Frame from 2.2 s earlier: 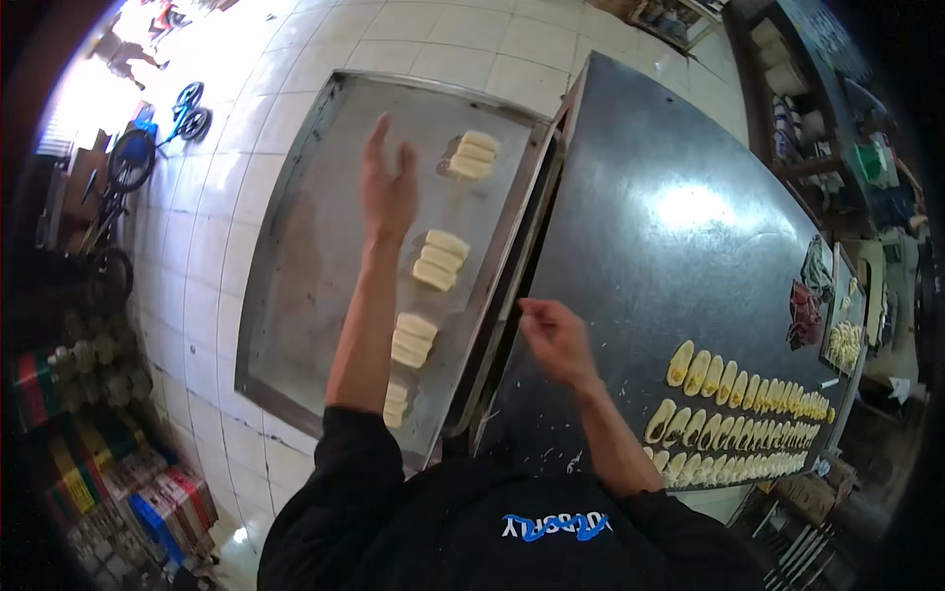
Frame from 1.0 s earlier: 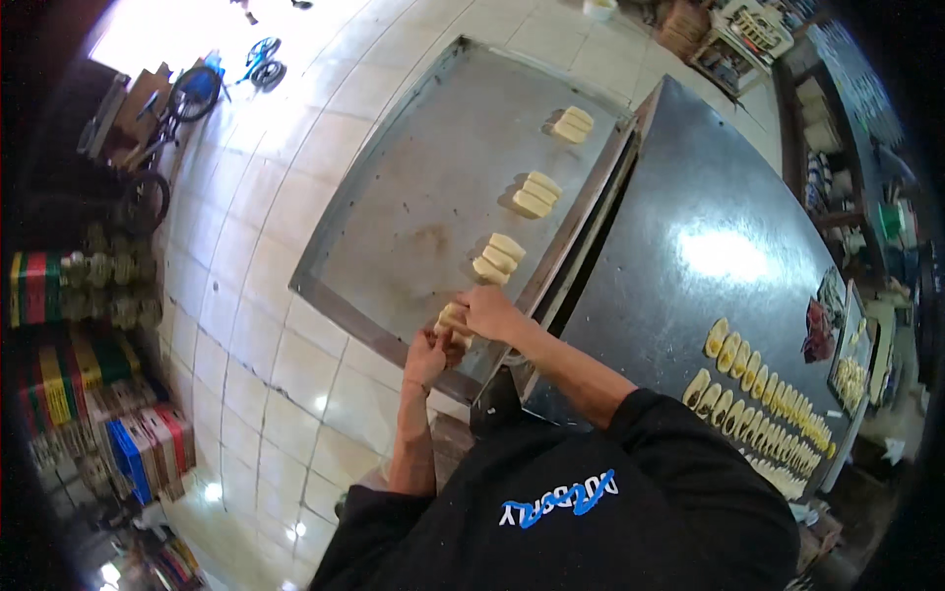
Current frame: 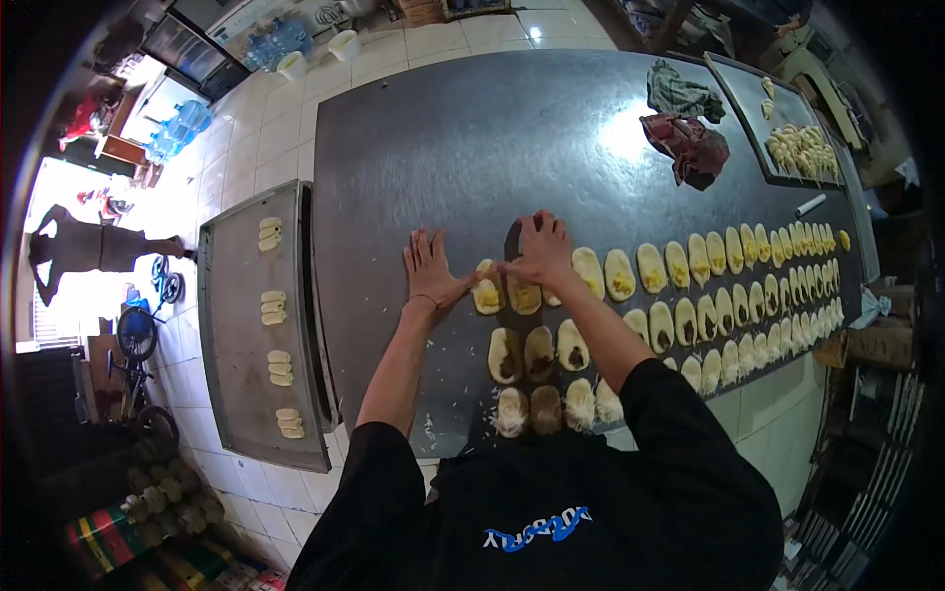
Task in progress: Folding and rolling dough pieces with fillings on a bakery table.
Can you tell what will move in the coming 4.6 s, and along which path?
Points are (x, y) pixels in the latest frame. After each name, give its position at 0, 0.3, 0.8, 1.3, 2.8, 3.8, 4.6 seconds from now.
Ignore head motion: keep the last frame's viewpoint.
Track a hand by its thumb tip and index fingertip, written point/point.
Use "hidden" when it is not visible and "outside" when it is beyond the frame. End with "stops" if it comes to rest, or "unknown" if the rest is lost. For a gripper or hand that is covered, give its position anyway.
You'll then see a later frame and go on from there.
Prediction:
yellow-filled dough piece: (487, 288) (487, 291) (488, 277) (490, 277) (478, 269) stops
left hand: (474, 270)/(436, 227) (471, 266)/(434, 218) (485, 310)/(485, 298) (478, 272)/(465, 265) (456, 273)/(449, 257) (498, 326)/(452, 281) (495, 359)/(491, 348)
right hand: (501, 259)/(524, 221) (486, 258)/(505, 212) (506, 307)/(499, 295) (505, 276)/(507, 270) (484, 267)/(482, 237) (525, 324)/(559, 270) (524, 359)/(529, 356)

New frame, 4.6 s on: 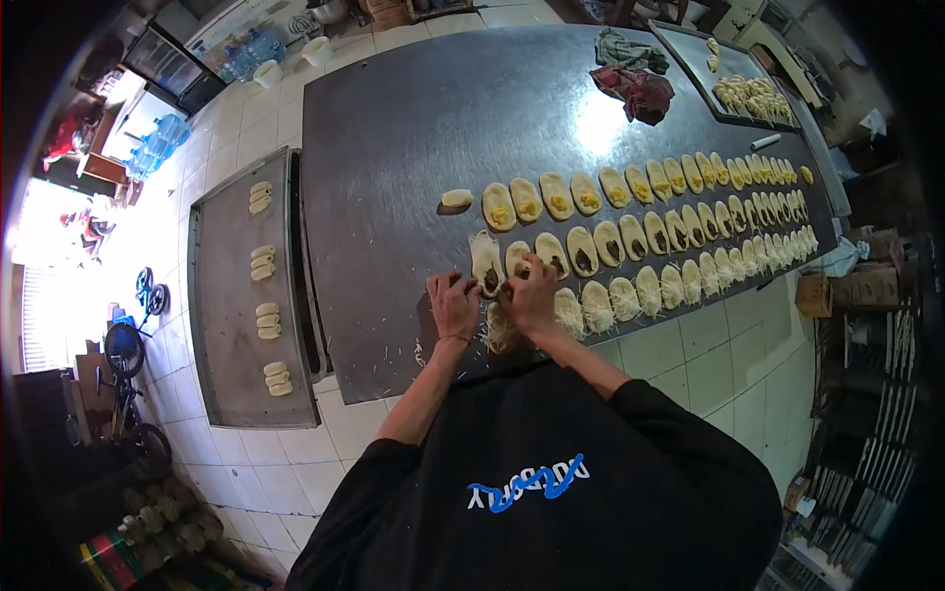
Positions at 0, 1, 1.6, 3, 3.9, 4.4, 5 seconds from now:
chocolate-filled dough piece: (487, 266) (485, 261) (481, 244) (456, 214) (462, 249) stops
left hand: (475, 289)/(470, 278) (474, 273)/(459, 278) (474, 234)/(472, 239) (452, 234)/(428, 192) (489, 300)/(445, 246) (493, 354)/(494, 336) (492, 309)/(470, 295)
right hand: (503, 287)/(508, 283) (504, 260)/(511, 254) (501, 253)/(492, 240) (469, 224)/(471, 196) (505, 282)/(533, 225) (523, 352)/(519, 337) (520, 306)/(528, 297)

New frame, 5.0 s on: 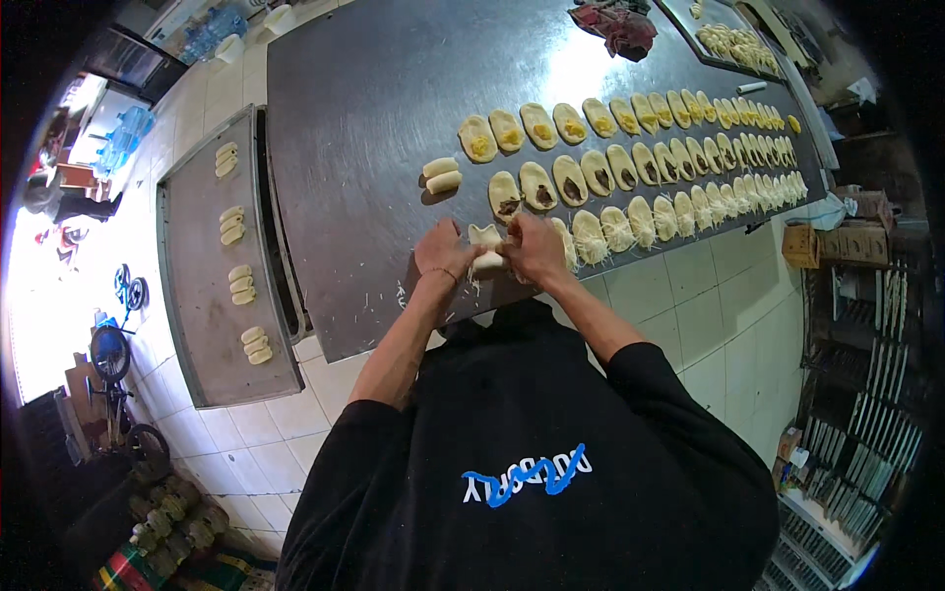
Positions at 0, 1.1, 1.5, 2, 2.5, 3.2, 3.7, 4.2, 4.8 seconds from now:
yellow-filled dough piece: (439, 168) (439, 168) (439, 168) (439, 168) (425, 199) (432, 207) (416, 217) (232, 345) (223, 352)
chocolate-filled dough piece: (443, 182) (443, 182) (443, 182) (443, 182) (427, 207) (434, 220) (414, 228) (230, 357) (225, 361)
cheese-filled dough piece: (486, 251) (456, 246) (468, 259) (445, 204) (429, 224) (435, 235) (414, 241) (235, 366) (231, 369)
left hand: (479, 247)/(454, 234) (458, 252)/(443, 212) (457, 281)/(450, 229) (437, 220)/(403, 188) (415, 215)/(411, 228) (362, 203)/(361, 195) (420, 236)/(423, 244) (236, 358)/(247, 359) (235, 353)/(217, 346)
right hand: (508, 242)/(516, 233) (470, 265)/(460, 238) (485, 269)/(470, 232) (460, 198)/(463, 159) (423, 195)/(423, 201) (474, 200)/(467, 193) (418, 209)/(428, 210) (232, 343)/(237, 337) (240, 313)/(243, 306)

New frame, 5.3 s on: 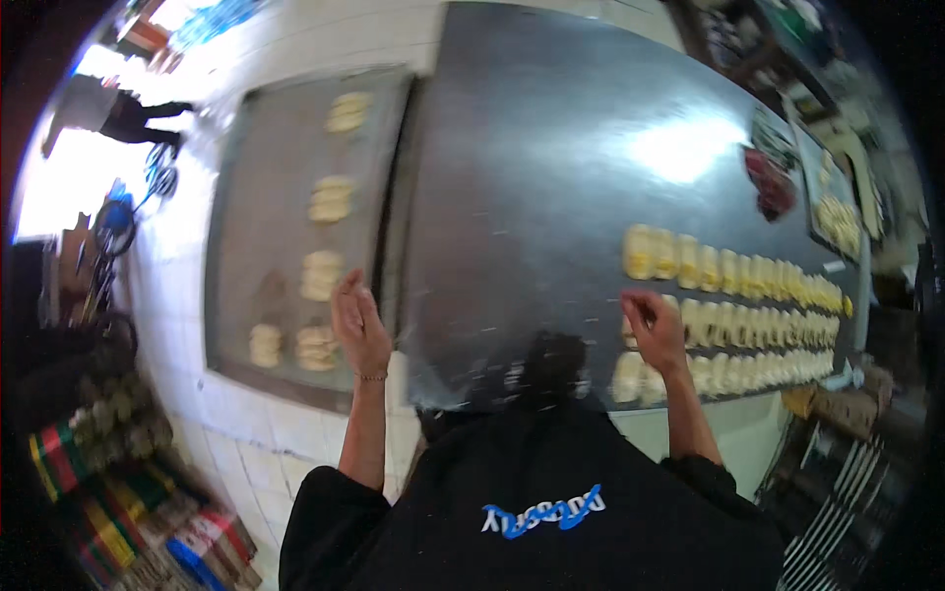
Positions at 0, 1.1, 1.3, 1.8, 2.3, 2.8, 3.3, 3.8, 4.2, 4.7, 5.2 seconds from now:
yellow-filled dough piece: (638, 251) (646, 238) (646, 252) (643, 242) (647, 217) (613, 257) (607, 263) (628, 237) stops
chocolate-filled dough piece: (631, 325) (631, 325) (631, 325) (631, 325) (631, 325) (631, 325) (631, 325) (640, 319) (636, 304) stops
left hand: (360, 288)/(354, 268) (618, 273)/(624, 263) (624, 284)/(625, 281) (622, 260)/(616, 249) (638, 197)/(635, 192) (604, 228)/(602, 207) (589, 266)/(588, 242) (615, 300)/(587, 240) (607, 264)/(585, 220) (610, 318)/(610, 310) (614, 337)/(617, 330)
right hand: (628, 307)/(627, 297) (640, 274)/(637, 265) (636, 298)/(638, 291) (640, 277)/(641, 268) (645, 225)/(646, 213) (607, 269)/(601, 235) (615, 275)/(621, 244) (651, 297)/(688, 262) (644, 260)/(683, 227) (629, 329)/(637, 324) (633, 342)/(638, 334)

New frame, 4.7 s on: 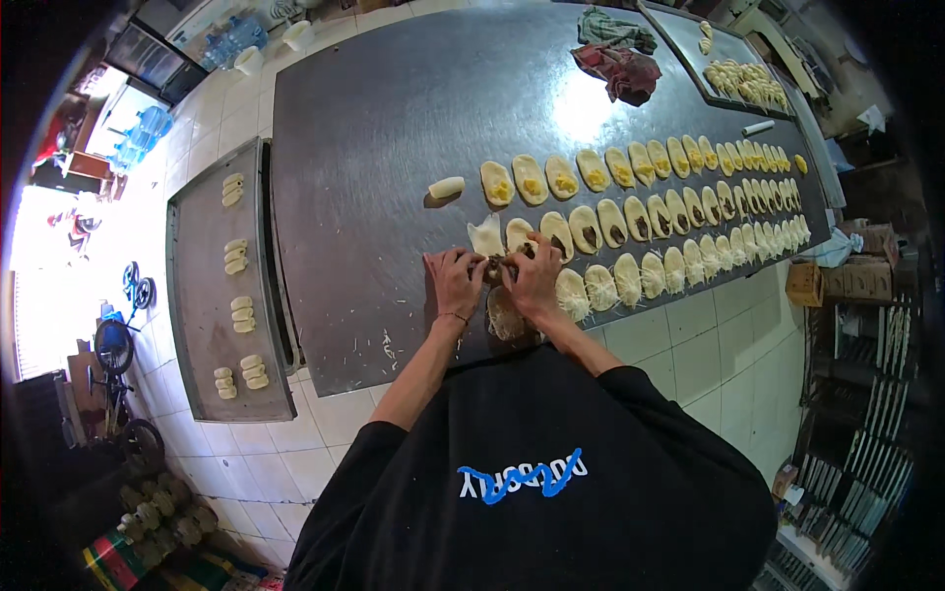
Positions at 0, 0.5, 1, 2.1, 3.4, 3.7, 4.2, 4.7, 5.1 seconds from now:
yellow-filled dough piece: (446, 188) (446, 188) (446, 188) (446, 188) (452, 204) (451, 212) stops
chocolate-filled dough piece: (489, 245) (490, 245) (488, 239) (458, 259) (455, 216) (456, 225) stops
cheese-filled dough piece: (505, 315) (505, 315) (505, 315) (505, 315) (505, 315) (506, 313) (503, 308) (500, 293) (501, 291)
left hand: (480, 267)/(478, 260) (488, 283)/(488, 275) (473, 248)/(463, 246) (461, 263)/(449, 221) (454, 226)/(451, 200) (495, 298)/(446, 245) (481, 278)/(455, 252) (502, 313)/(494, 310) (502, 305)/(494, 295)
right hand: (505, 270)/(509, 262) (509, 280)/(512, 270) (512, 246)/(513, 237) (471, 277)/(464, 243) (468, 225)/(459, 192) (516, 278)/(538, 225) (514, 261)/(523, 222) (519, 303)/(519, 302) (522, 306)/(514, 296)

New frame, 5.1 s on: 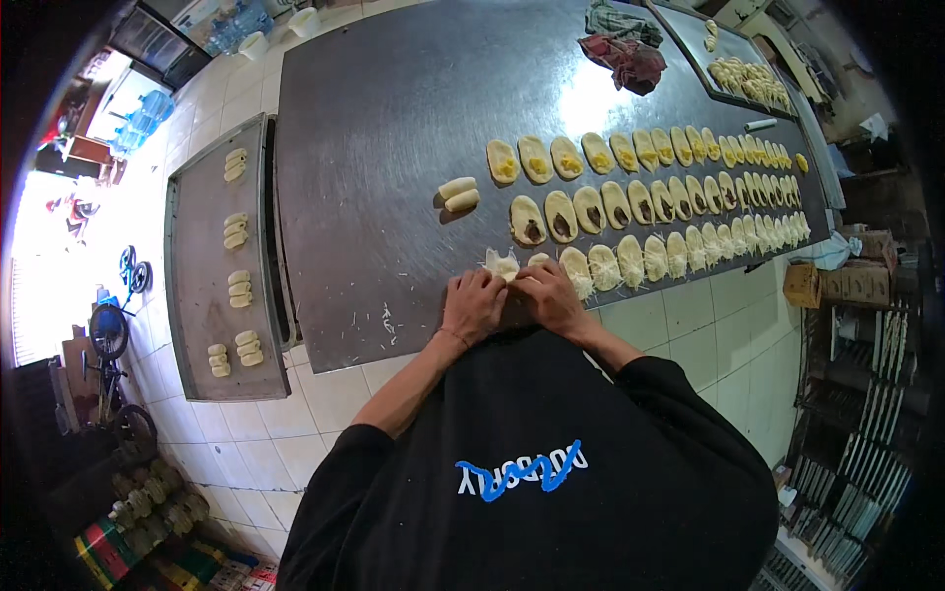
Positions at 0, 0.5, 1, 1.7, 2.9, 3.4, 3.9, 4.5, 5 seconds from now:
yellow-filled dough piece: (458, 188) (458, 188) (458, 188) (458, 188) (454, 206) (307, 223) (208, 300) (202, 286) (200, 268)
chocolate-filled dough piece: (462, 201) (462, 201) (462, 201) (462, 201) (450, 221) (306, 237) (213, 309) (207, 294) (201, 277)
cheese-filled dough piece: (502, 269) (490, 253) (477, 268) (460, 216) (446, 232) (300, 251) (213, 318) (208, 302) (202, 285)
left hand: (502, 285)/(494, 274) (463, 216)/(458, 215) (473, 285)/(470, 241) (458, 241)/(425, 215) (440, 216)/(434, 203) (319, 247)/(328, 252) (231, 309)/(234, 321) (226, 287)/(214, 274) (354, 207)/(350, 195)
right hand: (523, 285)/(514, 274) (501, 251)/(497, 239) (487, 281)/(474, 253) (483, 216)/(479, 184) (488, 213)/(491, 204) (325, 220)/(332, 223) (227, 287)/(232, 281) (274, 266)/(271, 257) (520, 132)/(525, 121)

